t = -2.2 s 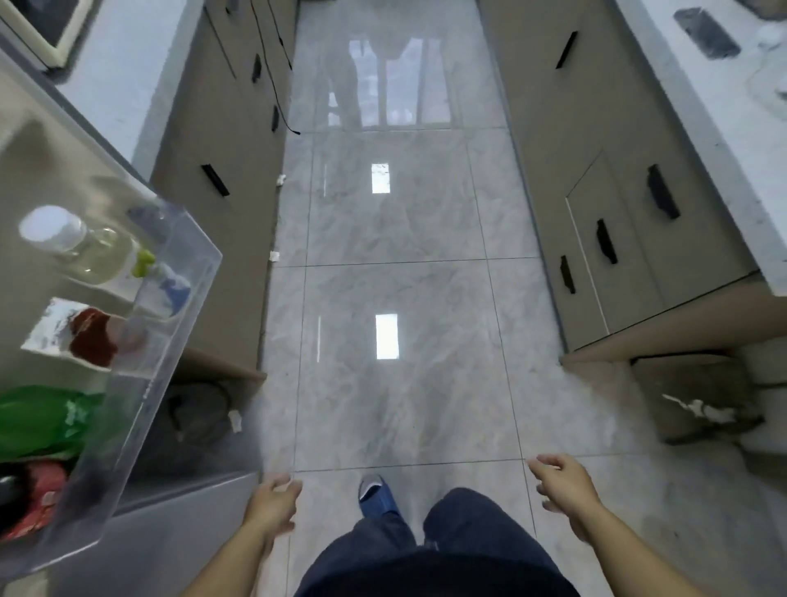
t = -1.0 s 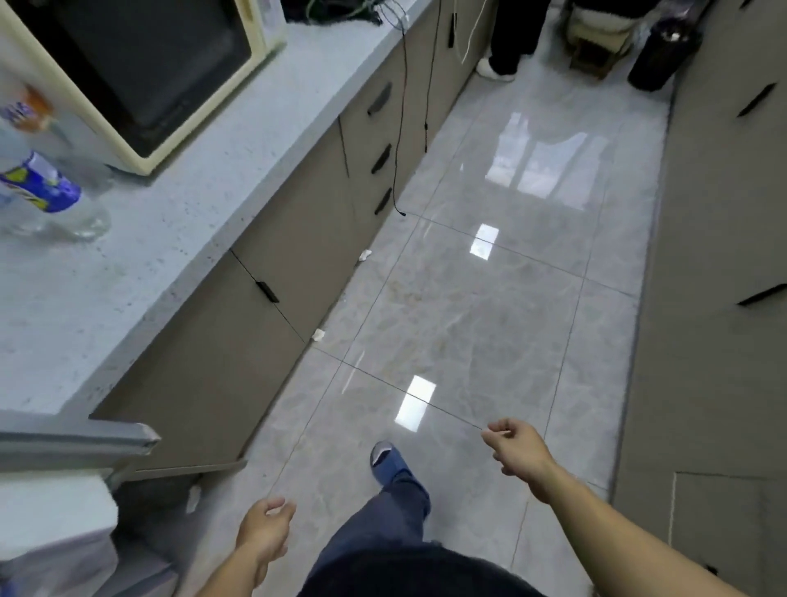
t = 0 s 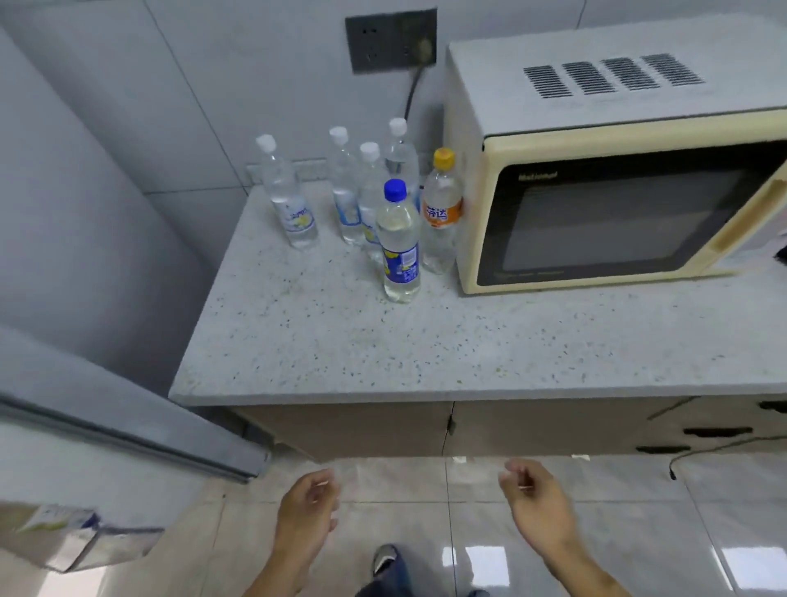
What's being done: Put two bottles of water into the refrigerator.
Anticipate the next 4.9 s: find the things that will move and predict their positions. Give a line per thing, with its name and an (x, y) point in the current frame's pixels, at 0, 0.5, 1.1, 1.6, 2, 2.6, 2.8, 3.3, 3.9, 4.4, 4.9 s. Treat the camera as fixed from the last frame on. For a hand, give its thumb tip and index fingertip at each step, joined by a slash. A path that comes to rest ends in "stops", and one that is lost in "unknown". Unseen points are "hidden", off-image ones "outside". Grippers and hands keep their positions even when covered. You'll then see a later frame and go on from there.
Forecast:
clear water bottle with white cap and pale lemon label: (290, 204) (290, 204) (295, 209) (300, 232) (282, 275) (275, 304) (281, 306) (289, 348) (306, 552) outside outside
clear water bottle with white cap and pale lemon label: (373, 207) (373, 207) (378, 221) (371, 227) (337, 263) (337, 281) (338, 284) (375, 307) (393, 464) outside outside
left hand: (334, 483)/(336, 480) (296, 246)/(289, 234) (287, 157)/(267, 130) (295, 194)/(290, 189) (265, 225)/(256, 221) (294, 292)/(252, 281) (299, 297)/(259, 288) (293, 338)/(277, 327) (274, 572)/(324, 549) outside outside
right hand: (503, 483)/(505, 478) (324, 203)/(325, 187) (354, 165)/(363, 160) (340, 180)/(349, 172) (301, 214)/(305, 199) (308, 291)/(326, 253) (308, 298)/(324, 258) (340, 329)/(347, 302) (376, 455)/(359, 492) outside outside

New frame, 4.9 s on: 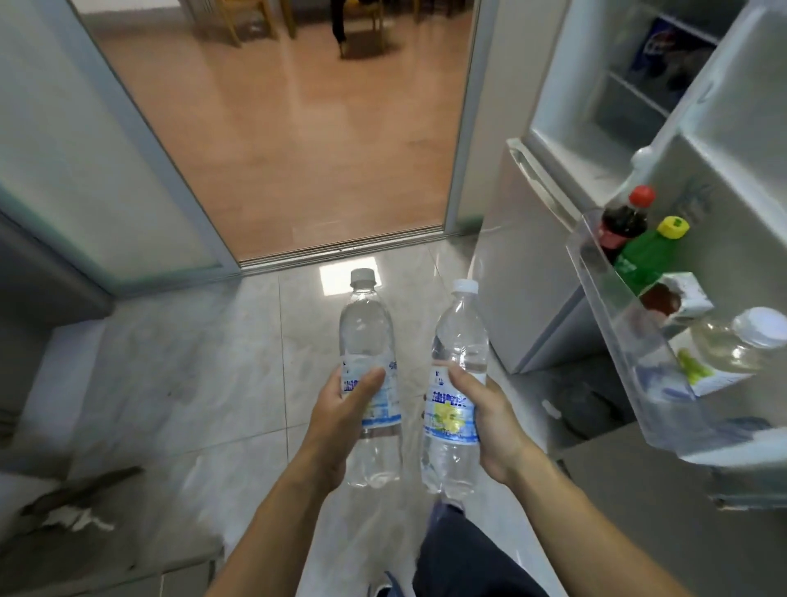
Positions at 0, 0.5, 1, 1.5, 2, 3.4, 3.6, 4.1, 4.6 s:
clear water bottle with white cap and pale lemon label: (370, 384) (403, 216) (417, 143) (481, 70) outside outside stops
clear water bottle with white cap and pale lemon label: (455, 391) (461, 224) (461, 143) (506, 86) (635, 26) outside outside outside outside
left hand: (383, 370)/(380, 368) (413, 217)/(406, 227) (425, 153)/(425, 157) (490, 79)/(494, 86) outside/(615, 0) outside outside outside (653, 21)/(663, 4)
right hand: (448, 371)/(430, 371) (456, 219)/(443, 233) (459, 151)/(455, 166) (510, 97)/(513, 110) (635, 42)/(649, 51) outside outside outside (687, 29)/(710, 22)

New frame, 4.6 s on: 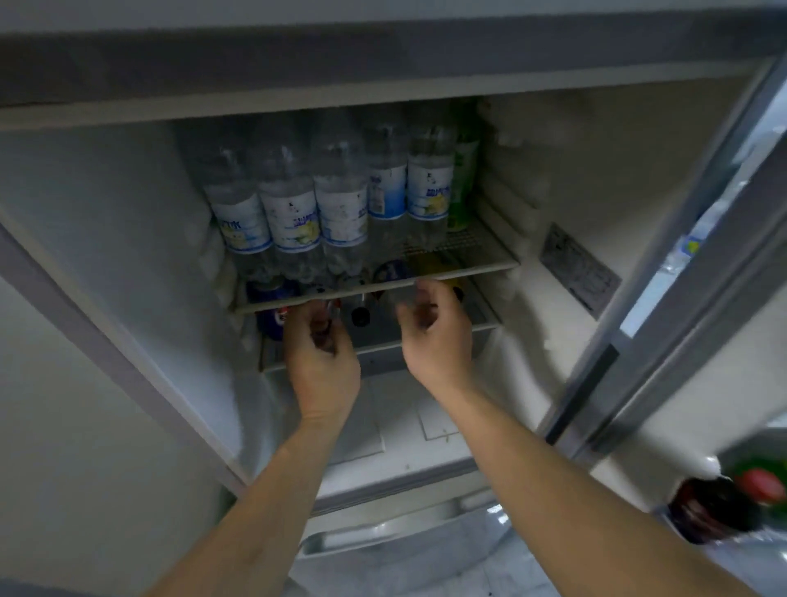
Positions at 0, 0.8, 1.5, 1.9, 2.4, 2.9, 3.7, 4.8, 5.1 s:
left hand: (334, 324)/(329, 307) outside outside outside outside outside outside outside (762, 195)/(742, 174)
right hand: (399, 306)/(410, 285) outside outside outside outside outside outside outside (772, 191)/(753, 173)

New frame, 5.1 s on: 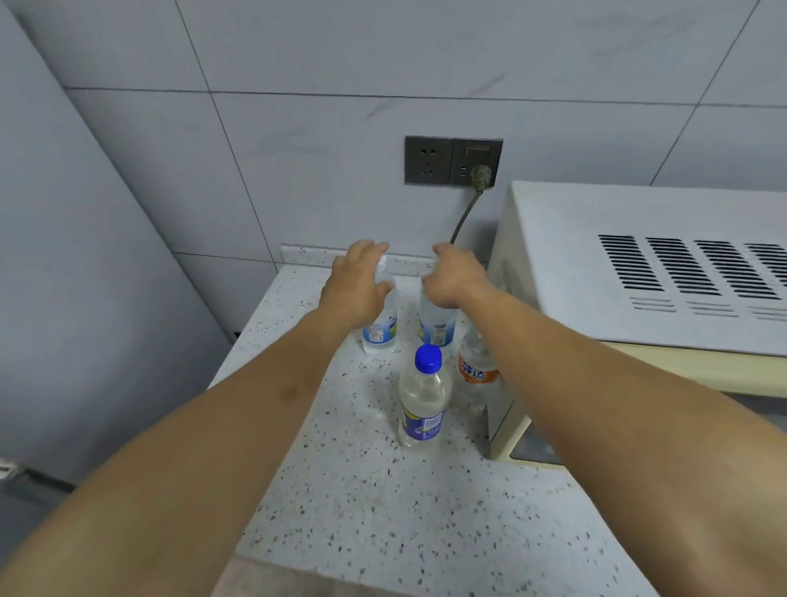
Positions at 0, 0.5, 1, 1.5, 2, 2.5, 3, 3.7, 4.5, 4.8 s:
clear water bottle with white cap and blue lemon label: (381, 314) (370, 333) (300, 415) (290, 430) (293, 421) (290, 482) outside outside outside outside
clear water bottle with white cap and blue lemon label: (438, 314) (426, 324) (343, 393) (324, 437) (333, 421) (362, 496) outside outside outside outside
left hand: (388, 278)/(380, 241) (360, 308)/(358, 299) (284, 375)/(288, 354) (280, 408)/(258, 389) (308, 462)/(264, 419) (287, 520)/(274, 493) outside outside unknown
right hand: (428, 277)/(437, 243) (419, 297)/(417, 280) (335, 336)/(324, 325) (311, 392)/(310, 369) (315, 453)/(341, 404) (346, 511)/(363, 463) outside outside outside outside

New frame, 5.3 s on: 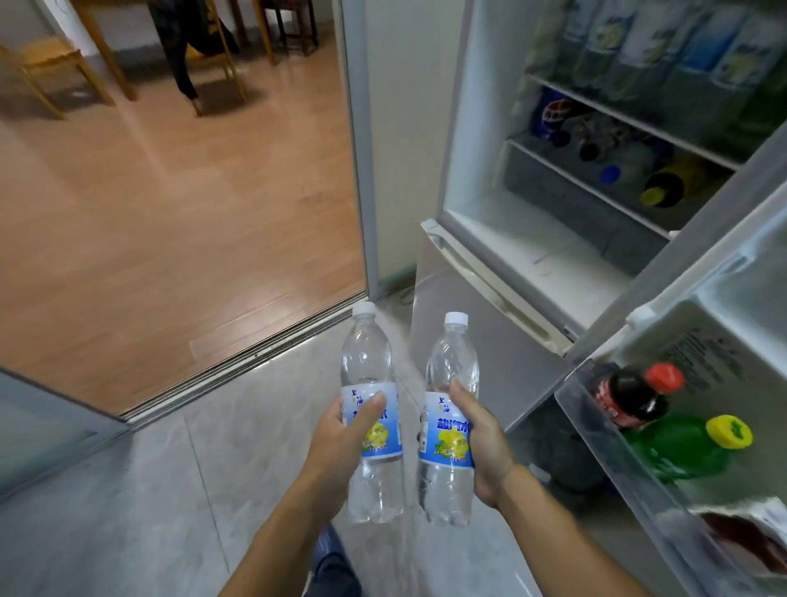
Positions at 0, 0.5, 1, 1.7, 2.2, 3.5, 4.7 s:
clear water bottle with white cap and blue lemon label: (370, 416) (364, 270) (449, 192) (588, 61) (694, 24) (711, 38) (699, 25)
clear water bottle with white cap and blue lemon label: (449, 422) (422, 299) (498, 227) (630, 86) (761, 43) (781, 58) (760, 36)
left hand: (382, 400)/(384, 400) (385, 272)/(390, 275) (464, 199)/(467, 206) (603, 92)/(604, 65) (720, 35)/outside (696, 78)/(693, 34) (543, 197)/(556, 181)
right hand: (447, 386)/(421, 399) (440, 286)/(421, 306) (510, 224)/(493, 252) (636, 92)/(651, 112) (764, 32)/outside (744, 86)/outside (587, 231)/(593, 232)

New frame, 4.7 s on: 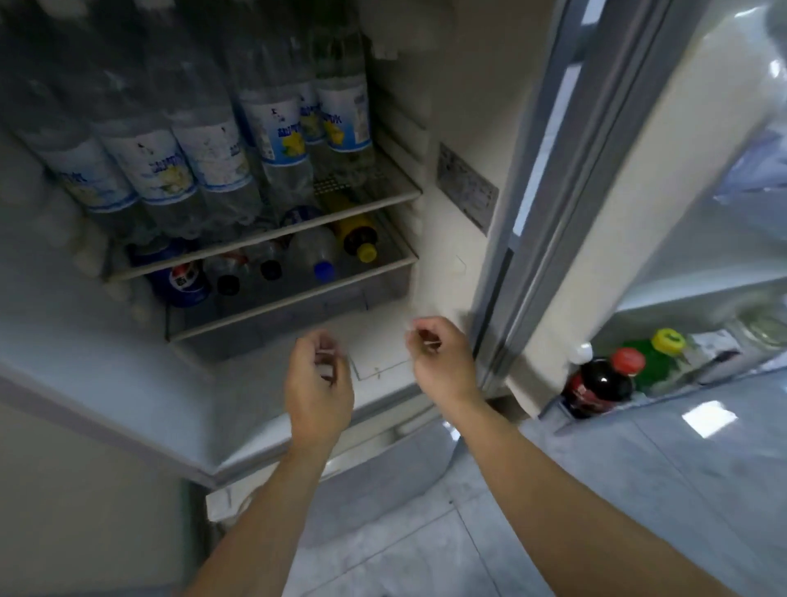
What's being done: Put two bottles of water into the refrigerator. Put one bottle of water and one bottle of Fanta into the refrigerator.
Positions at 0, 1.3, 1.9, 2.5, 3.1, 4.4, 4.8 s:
left hand: (339, 354)/(333, 334) outside (705, 577)/(698, 582) outside outside (751, 114)/(730, 100) (733, 126)/(723, 111)
right hand: (410, 333)/(409, 327) outside outside outside outside (761, 107)/(748, 81) (722, 125)/(709, 113)

